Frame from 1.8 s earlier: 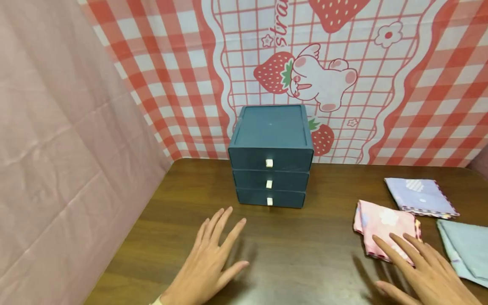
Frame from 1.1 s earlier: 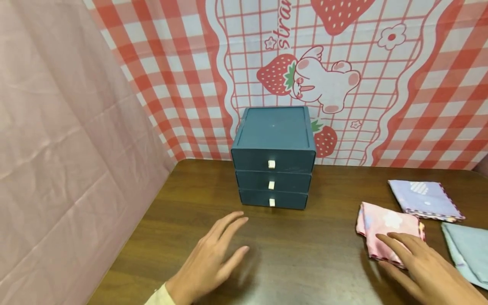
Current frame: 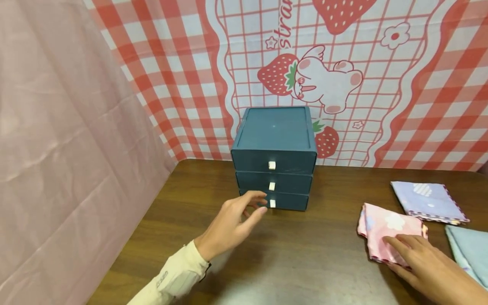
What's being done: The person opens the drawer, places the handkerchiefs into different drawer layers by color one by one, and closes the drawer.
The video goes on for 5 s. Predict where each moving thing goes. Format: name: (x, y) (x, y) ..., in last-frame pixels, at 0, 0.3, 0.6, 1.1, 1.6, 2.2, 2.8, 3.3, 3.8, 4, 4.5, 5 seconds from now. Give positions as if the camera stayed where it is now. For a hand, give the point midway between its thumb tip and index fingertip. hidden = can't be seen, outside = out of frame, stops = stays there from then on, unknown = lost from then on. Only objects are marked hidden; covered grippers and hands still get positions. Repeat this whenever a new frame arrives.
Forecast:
dark teal drawer with white knob: (274, 162) (274, 162) (274, 162) (274, 159) (274, 159) (274, 164) (273, 170) (272, 174) (271, 176) stops
pink patterned handkerchief: (391, 230) (391, 230) (393, 231) (393, 233) (392, 236) (390, 237) (394, 252) (396, 251) (397, 252) (397, 252) (393, 243) (395, 232)
left hand: (272, 202) (275, 191) (276, 179) (283, 168) (285, 169) (284, 175) (284, 183) (283, 191) (282, 196) (282, 197) (282, 201) (281, 204)
right hand: (383, 251) (381, 251) (389, 254) (393, 259) (395, 258) (401, 259) (388, 236) (398, 222) (404, 230) (405, 229) (404, 219) (406, 210)

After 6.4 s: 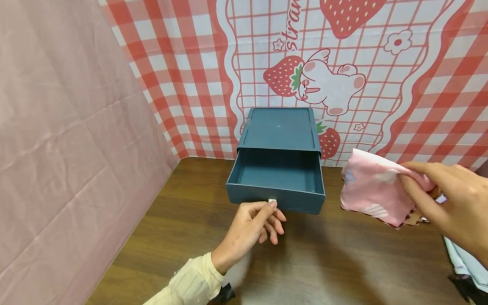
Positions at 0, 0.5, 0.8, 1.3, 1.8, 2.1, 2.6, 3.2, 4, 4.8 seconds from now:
dark teal drawer with white knob: (276, 181) (277, 184) (278, 185) (276, 188) (277, 205) stops
pink patterned handkerchief: (381, 189) (379, 165) (357, 160) (327, 154) (287, 170) (290, 171) (283, 175) (280, 179) (278, 182) (275, 180)
left hand: (285, 210) (286, 214) (288, 218) (288, 222) stops
right hand: (405, 173) (410, 147) unknown

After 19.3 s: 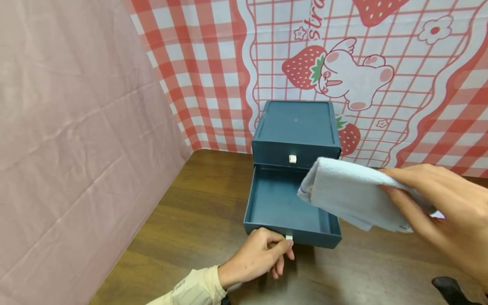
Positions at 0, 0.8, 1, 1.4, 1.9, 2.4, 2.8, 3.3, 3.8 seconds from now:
dark teal drawer with white knob: (291, 208) (289, 221) (289, 226) (288, 228) (289, 227) (288, 232) stops
light blue handkerchief: (357, 195) (296, 196) (288, 199) (287, 197) (285, 193) (288, 202) stops
right hand: (387, 187) (312, 184) (304, 186) (297, 183) (299, 180) (298, 182) (297, 202) (297, 211) (303, 205)

